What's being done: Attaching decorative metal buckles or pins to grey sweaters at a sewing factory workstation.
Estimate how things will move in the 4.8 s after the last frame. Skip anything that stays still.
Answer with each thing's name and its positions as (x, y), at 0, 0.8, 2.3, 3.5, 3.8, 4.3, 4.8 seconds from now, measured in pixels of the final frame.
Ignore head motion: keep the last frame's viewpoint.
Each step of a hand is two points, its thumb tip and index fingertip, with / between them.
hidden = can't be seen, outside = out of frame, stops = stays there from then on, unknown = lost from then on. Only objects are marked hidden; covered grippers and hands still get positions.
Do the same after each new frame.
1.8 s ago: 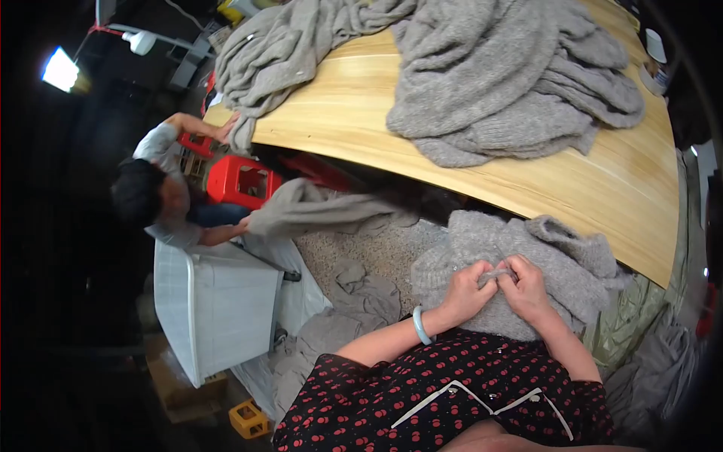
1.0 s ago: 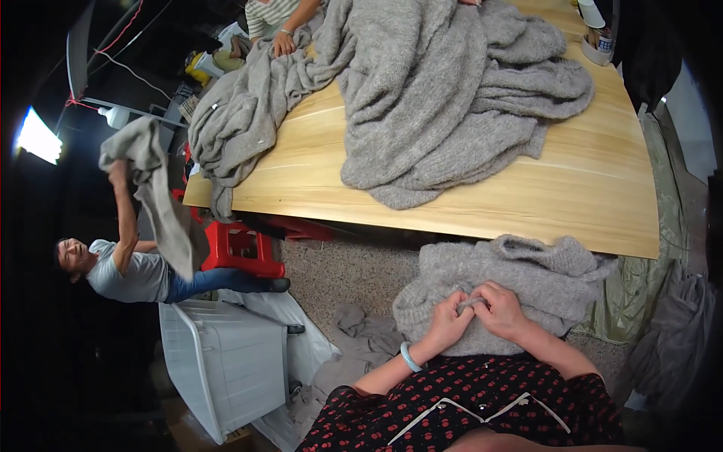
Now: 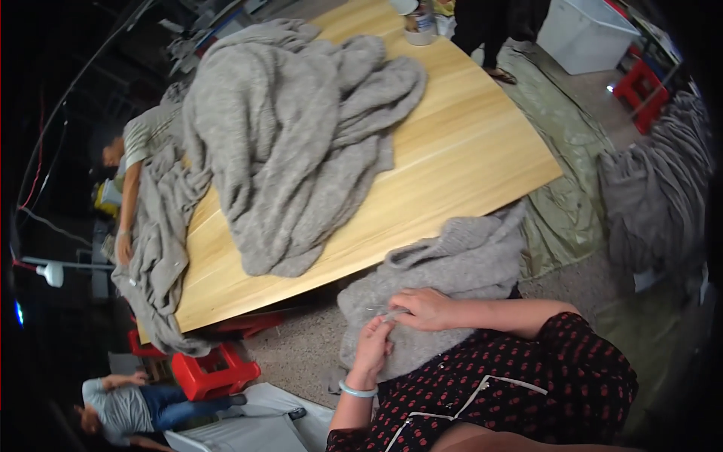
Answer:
grey knit sweater with sparkly buttons: (435, 288) (416, 298) (414, 296) (411, 295) (412, 293) (415, 304) (403, 299)
wire loop tool with black handle: (395, 313) (418, 334) (417, 323) (416, 303) (417, 304) (412, 306) (407, 308)
left hand: (391, 319)/(393, 320) (386, 320)/(386, 316) (391, 304)/(389, 305) (386, 303)/(391, 297) (389, 306)/(393, 298) (399, 304)/(401, 297) (364, 310)/(361, 304)
right hand: (397, 317)/(394, 308) (414, 334)/(414, 342) (424, 332)/(418, 328) (420, 308)/(422, 308) (420, 309)/(421, 312) (431, 308)/(433, 312) (410, 310)/(410, 313)

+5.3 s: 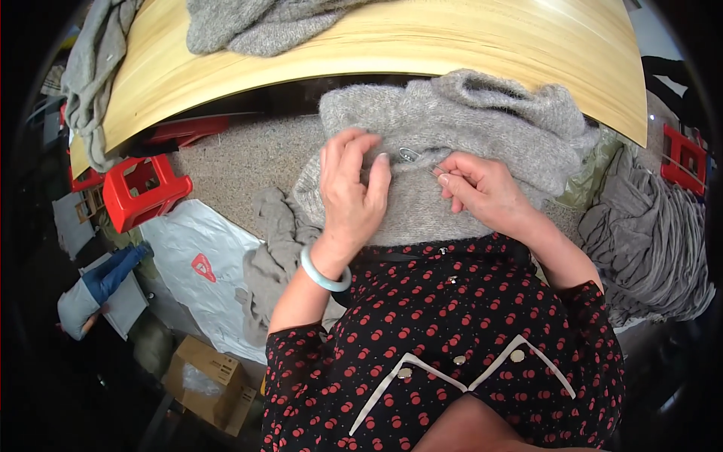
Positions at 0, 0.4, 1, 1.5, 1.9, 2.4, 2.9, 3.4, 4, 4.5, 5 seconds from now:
grey knit sweater with sparkly buttons: (435, 153) (445, 147) (451, 148) (445, 155) (428, 157) (396, 177) (417, 155) (458, 142) (464, 138) (449, 148) (447, 147)
wire loop tool with black handle: (438, 172) (451, 162) (449, 162) (440, 172) (435, 172) (455, 171) (444, 164) (432, 157) (429, 159) (430, 183) (412, 174)
left hand: (380, 158)/(375, 140) (401, 144)/(405, 148) (397, 153)/(411, 140) (401, 152)/(414, 148) (389, 141)/(397, 147) (407, 155)/(380, 133) (397, 165)/(395, 162) (407, 153)/(400, 139) (404, 146)/(404, 145) (393, 175)/(393, 172) (394, 172)/(390, 170)
right hand: (442, 178)/(440, 180) (458, 169)/(455, 171) (456, 168)/(454, 164) (445, 178)/(444, 179) (445, 183)/(446, 191) (448, 162)/(440, 162) (439, 167)/(430, 165) (437, 164)/(427, 163) (434, 165)/(424, 164) (439, 191)/(428, 190) (418, 179)/(412, 180)

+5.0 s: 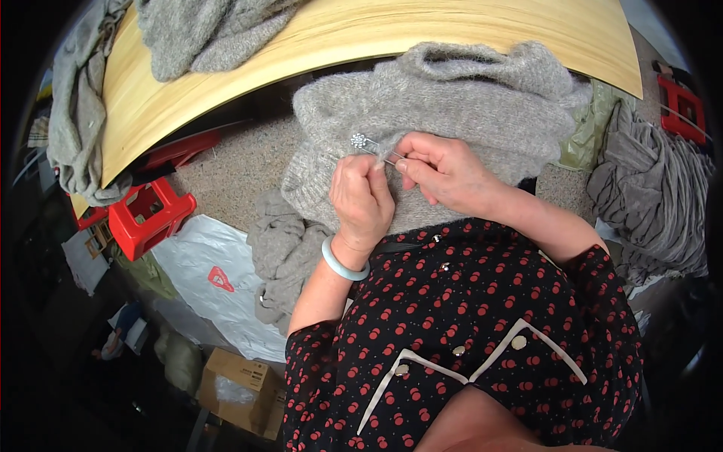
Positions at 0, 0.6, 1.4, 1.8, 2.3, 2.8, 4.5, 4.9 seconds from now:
wire loop tool with black handle: (395, 159) (405, 154) (414, 140) (420, 138) (406, 132) (404, 142) (403, 174) (423, 156)
left hand: (376, 161)/(371, 160) (376, 152)/(364, 138) (378, 137)/(368, 134) (291, 157)/(286, 152) (149, 385)/(144, 397) (203, 276)/(192, 270) (367, 163)/(365, 159) (361, 54)/(360, 40)
right hand: (402, 164)/(396, 166) (414, 163)/(407, 165) (418, 147)/(411, 149) (420, 142)/(417, 146) (409, 139)/(405, 142) (412, 154)/(413, 159) (406, 188)/(408, 178) unknown

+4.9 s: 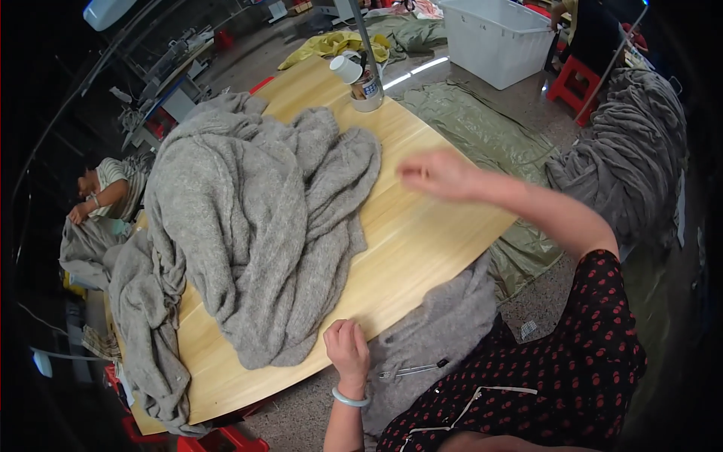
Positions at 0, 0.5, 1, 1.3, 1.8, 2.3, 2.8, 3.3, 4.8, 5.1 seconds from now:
white paper cup: (346, 69) (338, 67) (381, 119) (379, 127) stops
pointed wooden stick: hidden hidden (355, 80) (353, 82) (343, 58) (339, 112) (271, 309) outside hidden hidden
left hand: (357, 329)/(353, 324) (373, 326)/(359, 314) (373, 325)/(360, 314) (372, 328)/(359, 317) (373, 326)/(359, 314) (372, 317)/(363, 308) (279, 315)/(272, 296) outside unknown
right hand: (405, 182)/(400, 175) (337, 78)/(340, 56) (379, 134)/(382, 111) (345, 73)/(353, 60) (333, 33)/(344, 30) (378, 84)/(371, 81) (300, 288)/(296, 282) (307, 331)/(301, 329) unknown

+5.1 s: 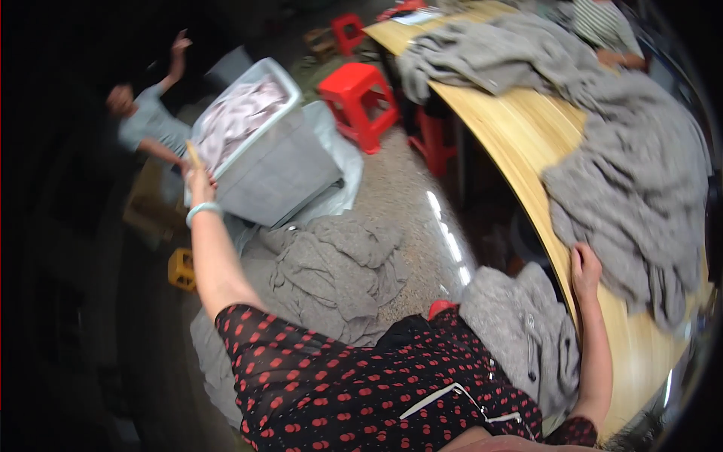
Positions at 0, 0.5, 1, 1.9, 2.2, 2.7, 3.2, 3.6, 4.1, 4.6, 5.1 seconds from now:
grey knit sweater with sparkly buttons: (520, 333) (520, 333) (520, 333) (520, 333) (520, 333) (520, 333) (520, 333) (520, 333) (520, 333) (544, 336) (544, 332)
wire loop tool with black handle: (531, 350) (531, 350) (531, 350) (531, 350) (531, 350) (531, 350) (531, 350) (531, 350) (533, 337) (540, 334) (540, 336)
pointed wooden stick: (194, 157) (565, 209) hidden hidden hidden hidden hidden hidden hidden hidden hidden
left hand: (210, 156)/(211, 162) (555, 244)/(560, 233) (589, 293)/(604, 282) (572, 302)/(588, 291) (574, 302)/(590, 290) (569, 302)/(585, 292) (579, 302)/(592, 292) (578, 288)/(582, 285) (524, 323)/(532, 310) (535, 318)/(539, 313) (541, 312)/(541, 307)
right hand: (579, 252)/(579, 249) (572, 246)/(574, 231) unknown

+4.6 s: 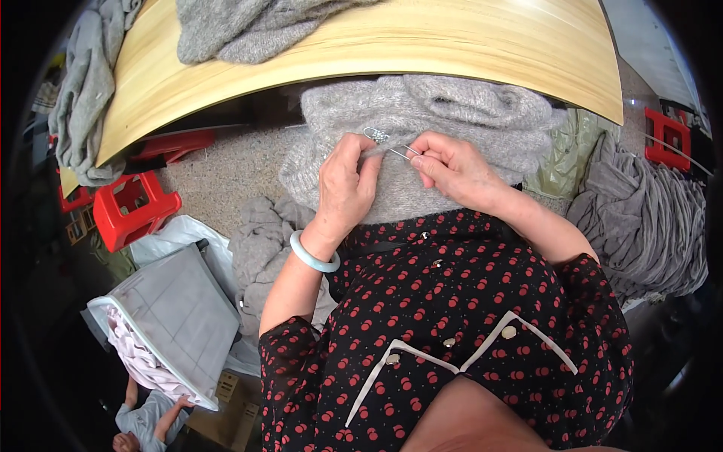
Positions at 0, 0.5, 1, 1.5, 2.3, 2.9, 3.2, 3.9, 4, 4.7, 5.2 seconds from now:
wire loop tool with black handle: (407, 153) (410, 154) (414, 165) (412, 166) (409, 157) (416, 167) (412, 161) (401, 155) (399, 154) (404, 159) (402, 163)
left hand: (376, 156)/(370, 150) (371, 144)/(362, 142) (385, 149)/(383, 138) (374, 139)/(368, 146) (376, 152)/(365, 148) (376, 162)/(371, 159) (372, 153)/(368, 146) (365, 153)/(360, 151) stops
right hand: (414, 161)/(412, 164) (423, 164)/(414, 164) (424, 172)/(416, 166) (425, 176)/(414, 174) (414, 161)/(406, 166) (432, 168)/(424, 171) (422, 166)/(413, 166) (399, 164)/(382, 155) (401, 163)/(383, 153) (411, 167)/(394, 164) (408, 171)/(393, 164)

